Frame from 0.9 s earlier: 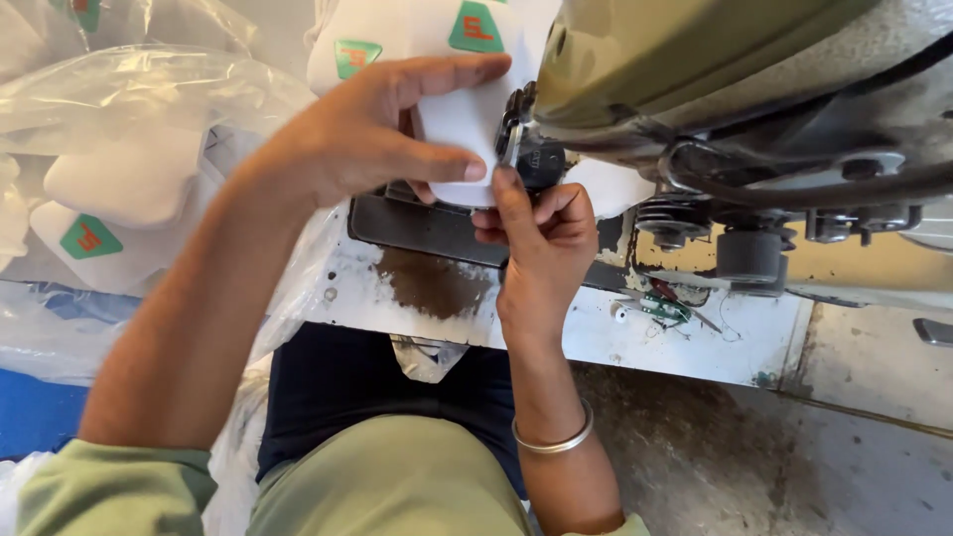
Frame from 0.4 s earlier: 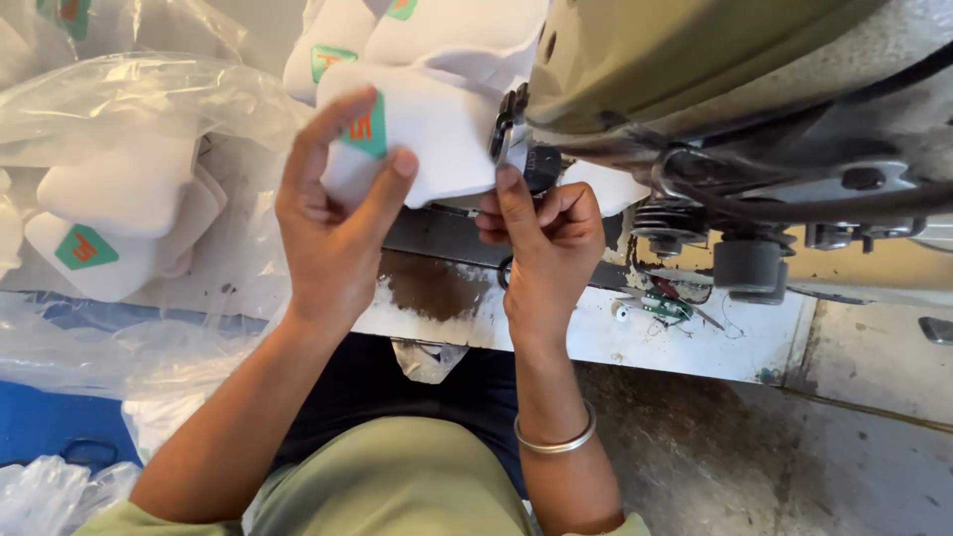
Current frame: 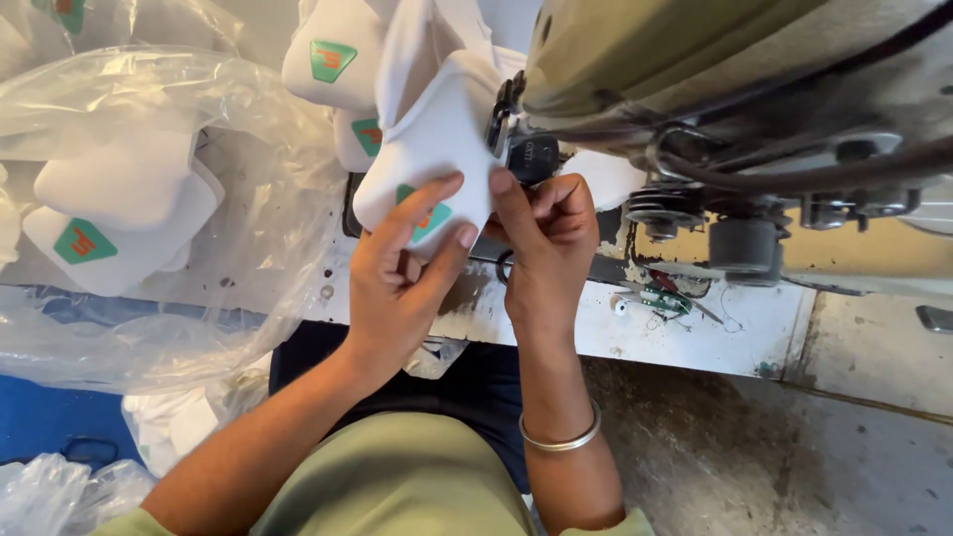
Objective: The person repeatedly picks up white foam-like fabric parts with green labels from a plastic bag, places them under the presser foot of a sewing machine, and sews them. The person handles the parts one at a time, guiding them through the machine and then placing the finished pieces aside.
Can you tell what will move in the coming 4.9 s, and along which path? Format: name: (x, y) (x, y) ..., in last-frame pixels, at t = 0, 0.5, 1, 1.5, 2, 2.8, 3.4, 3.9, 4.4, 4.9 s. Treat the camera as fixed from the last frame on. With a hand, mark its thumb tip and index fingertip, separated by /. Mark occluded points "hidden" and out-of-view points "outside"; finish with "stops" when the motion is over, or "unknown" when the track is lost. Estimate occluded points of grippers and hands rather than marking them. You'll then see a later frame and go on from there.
white padded fabric piece with green label: (429, 171) (453, 110) (447, 133) stops
white padded fabric piece with green label: (101, 244) (101, 244) (82, 233) (317, 401) (435, 346) (471, 156) (466, 120) (400, 118) (431, 186) (445, 116)
left hand: (466, 237)/(453, 192) (478, 165)/(484, 108) (119, 258)/(94, 220) (321, 363)/(309, 295) (460, 403)/(473, 338) (494, 246)/(505, 130) (458, 199)/(504, 91) (448, 175)/(420, 106) (462, 255)/(450, 206) (465, 167)/(466, 106)
right hand: (507, 185)/(539, 214) (859, 320)/(919, 347) (643, 304)/(702, 291) (380, 392)/(383, 358) (501, 337)/(497, 315) (883, 302)/(943, 331) (512, 190)/(541, 218) (497, 183)/(536, 211) (505, 193)/(536, 211) (888, 301)/(926, 332)

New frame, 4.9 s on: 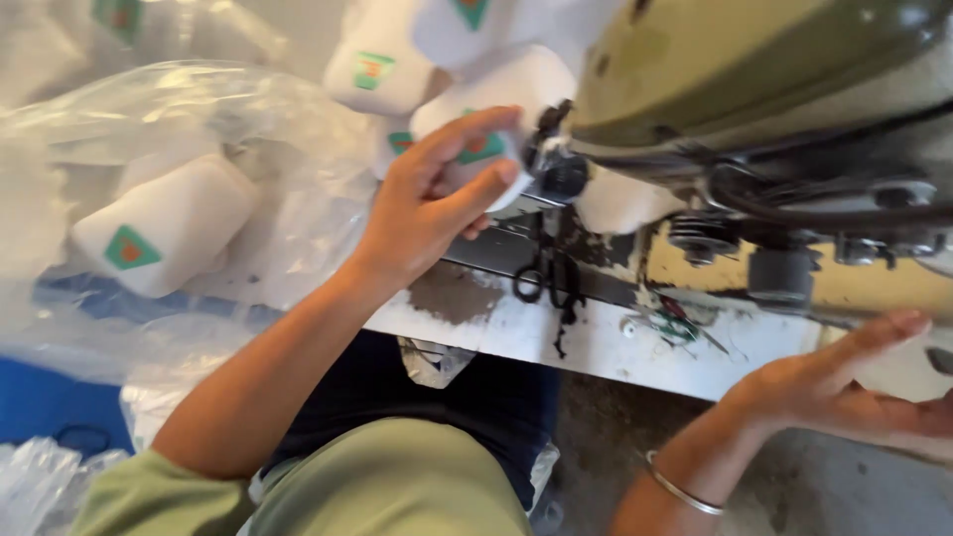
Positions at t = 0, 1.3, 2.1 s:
white padded fabric piece with green label: (491, 119) (491, 138) (491, 138)
white padded fabric piece with green label: (167, 223) (441, 302) (483, 195)
left hand: (508, 168)/(512, 111) (450, 368)/(468, 325) (541, 279)/(539, 160)
right hand: (900, 329)/(935, 361) (494, 350)/(497, 306) (573, 207)/(604, 218)

